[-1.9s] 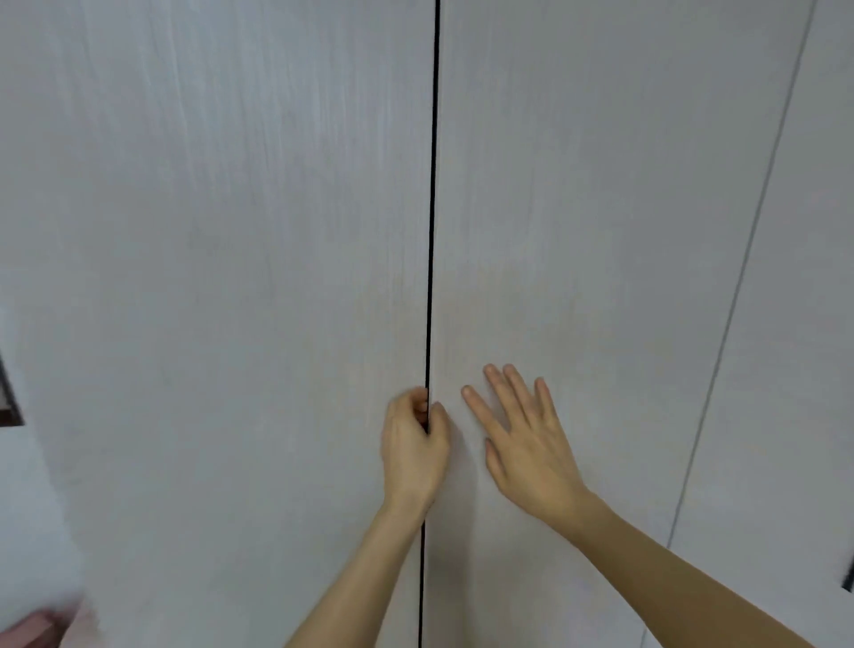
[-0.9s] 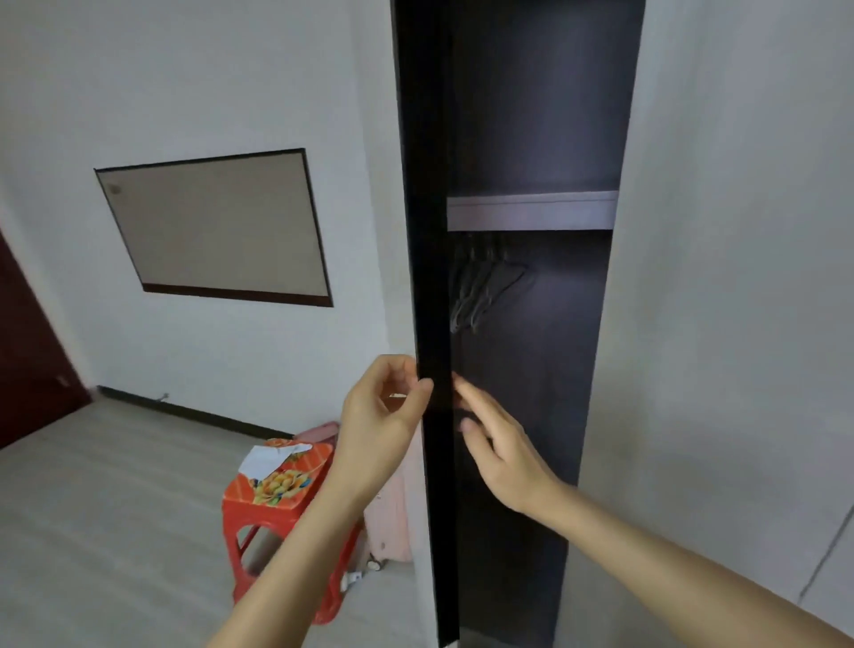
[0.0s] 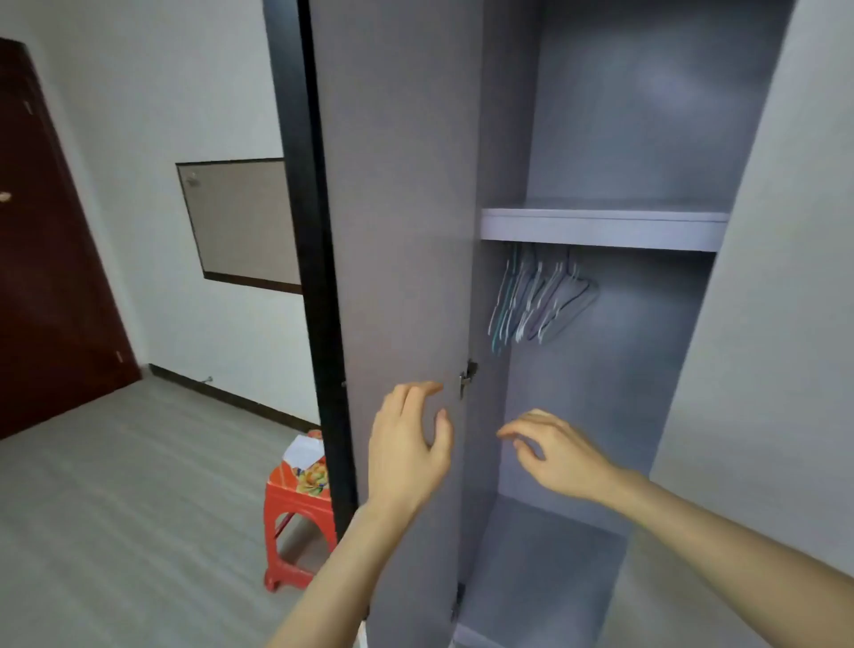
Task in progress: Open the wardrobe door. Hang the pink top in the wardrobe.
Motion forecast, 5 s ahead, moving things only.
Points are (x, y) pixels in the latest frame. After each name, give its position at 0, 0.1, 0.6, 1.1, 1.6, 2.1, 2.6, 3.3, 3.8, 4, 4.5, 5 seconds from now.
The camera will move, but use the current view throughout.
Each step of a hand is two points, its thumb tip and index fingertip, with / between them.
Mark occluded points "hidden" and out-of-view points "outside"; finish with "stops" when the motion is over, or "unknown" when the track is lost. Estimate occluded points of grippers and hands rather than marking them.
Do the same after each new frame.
plain pale wardrobe door: (774, 374) (774, 374) outside outside outside outside outside stops
left hand: (438, 406)/(438, 383) (483, 394)/(480, 374) (749, 256)/(718, 215) (826, 245)/(839, 200) outside unknown
right hand: (518, 439)/(500, 432) (570, 431)/(554, 427) (808, 323)/(802, 281) (840, 307)/outside outside unknown

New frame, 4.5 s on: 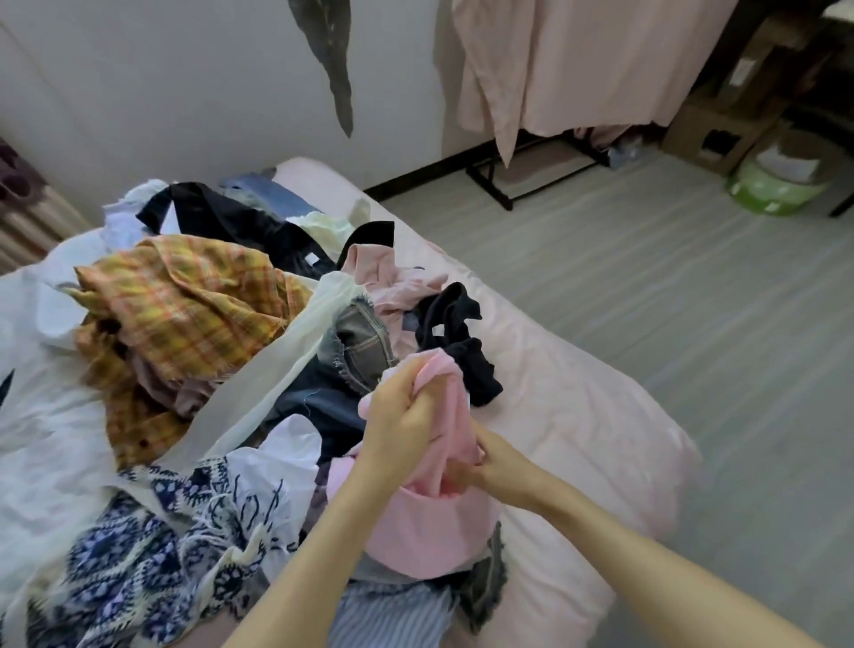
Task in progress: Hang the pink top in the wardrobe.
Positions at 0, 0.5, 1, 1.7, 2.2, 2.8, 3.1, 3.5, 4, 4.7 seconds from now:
pink sleeveless top: (427, 474) (569, 310) outside hidden hidden hidden hidden hidden hidden hidden
left hand: (438, 370)/(461, 380) (516, 424)/(503, 422) outside outside unknown
right hand: (436, 460)/(429, 441) (677, 190)/(646, 178) outside unknown

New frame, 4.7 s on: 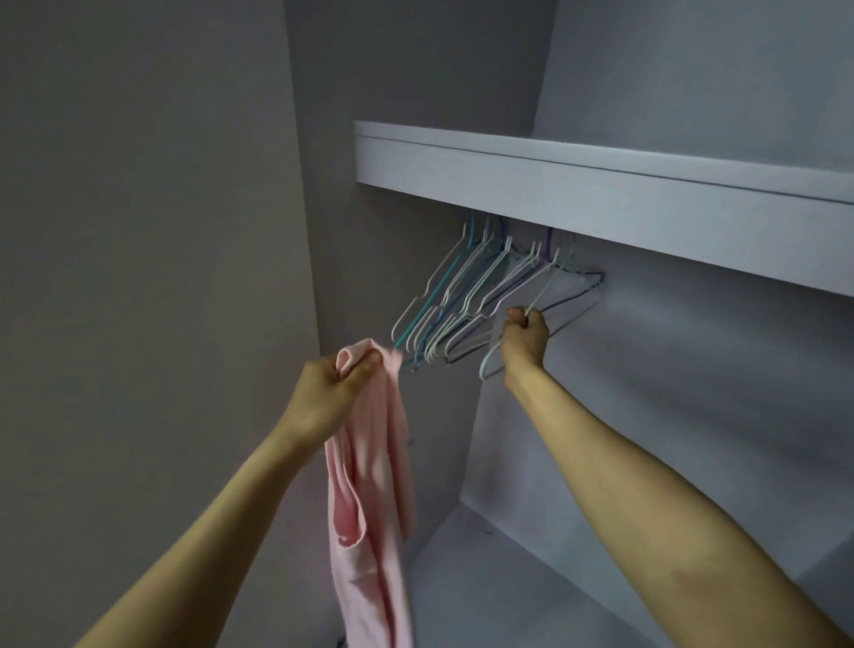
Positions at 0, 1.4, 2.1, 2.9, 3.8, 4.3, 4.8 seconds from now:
pink sleeveless top: (371, 488) outside outside outside outside outside outside
pale mint wire hanger: (540, 301) outside outside (410, 594) (413, 627) outside outside
left hand: (372, 353)/(363, 383) (296, 577)/(285, 640) (108, 538)/(129, 604) (110, 585)/(154, 595) (87, 590)/(129, 582) outside/(221, 596) (262, 628)/(279, 625)
right hand: (519, 327)/(509, 317) (559, 619)/outside (436, 590)/outside (487, 515)/(483, 563) (461, 528)/(466, 588) (402, 537)/(417, 620) (386, 547)/(392, 577)

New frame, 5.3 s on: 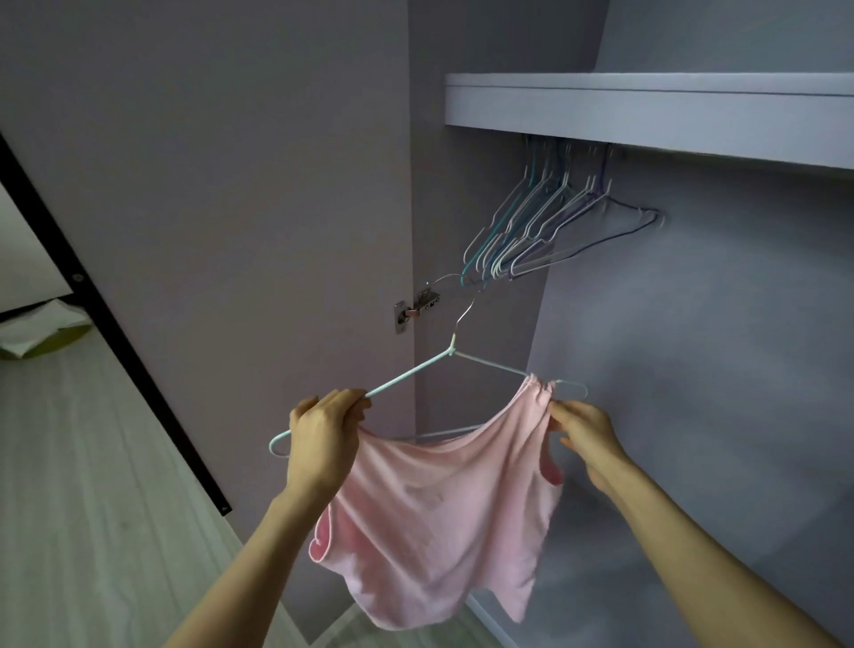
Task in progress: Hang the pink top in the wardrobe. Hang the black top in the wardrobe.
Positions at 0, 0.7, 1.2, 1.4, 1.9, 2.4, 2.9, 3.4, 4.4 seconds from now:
pink sleeveless top: (440, 514) (466, 541) (702, 581) (790, 575) outside outside outside stops
pale mint wire hanger: (447, 381) (514, 415) (794, 410) outside outside outside outside stops
left hand: (344, 411)/(364, 405) (432, 389)/(438, 387) (665, 357)/(674, 305) (815, 329)/outside outside outside (562, 424)/(560, 381) outside/(124, 638) unknown
right hand: (548, 404)/(541, 414) (608, 487)/(628, 495) outside outside outside outside (648, 458)/(633, 441) (257, 604)/(245, 608) unknown

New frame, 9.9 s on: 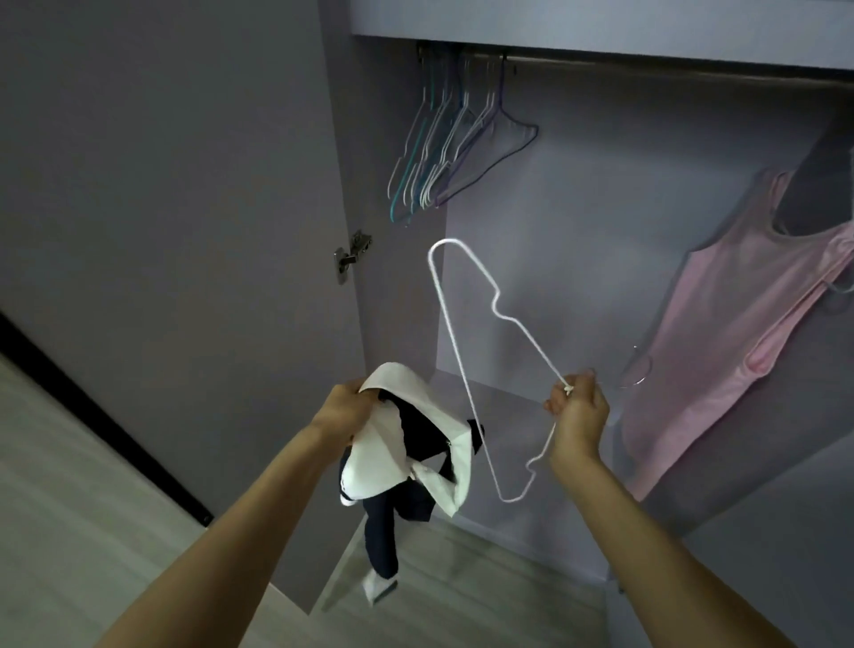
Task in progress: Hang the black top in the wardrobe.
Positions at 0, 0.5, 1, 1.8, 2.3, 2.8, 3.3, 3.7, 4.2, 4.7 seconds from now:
black top with white collar: (400, 461) (387, 444) (394, 443) (417, 401) (426, 392) (419, 437) (438, 428) (417, 430) (413, 400) (410, 393)
white wire hanger: (504, 367) (447, 314) (474, 283) (450, 325) (456, 306) (429, 347) (429, 332) (396, 322) (379, 309) (409, 315)
left hand: (376, 394)/(385, 391) (387, 334)/(399, 333) (385, 311)/(399, 326) (293, 334)/(316, 322) (289, 335)/(316, 341) (330, 330)/(342, 312) (373, 346)/(347, 335) (348, 346)/(333, 347) (309, 325)/(313, 346) (339, 322)/(338, 335)
right hand: (582, 370)/(565, 386) (515, 317)/(499, 337) (492, 281)/(486, 300) (523, 264)/(510, 278) (528, 253)/(517, 270) (433, 302)/(434, 324) (430, 290)/(437, 317) (548, 343)/(541, 307) (578, 363)/(573, 358) (529, 328)/(518, 311)

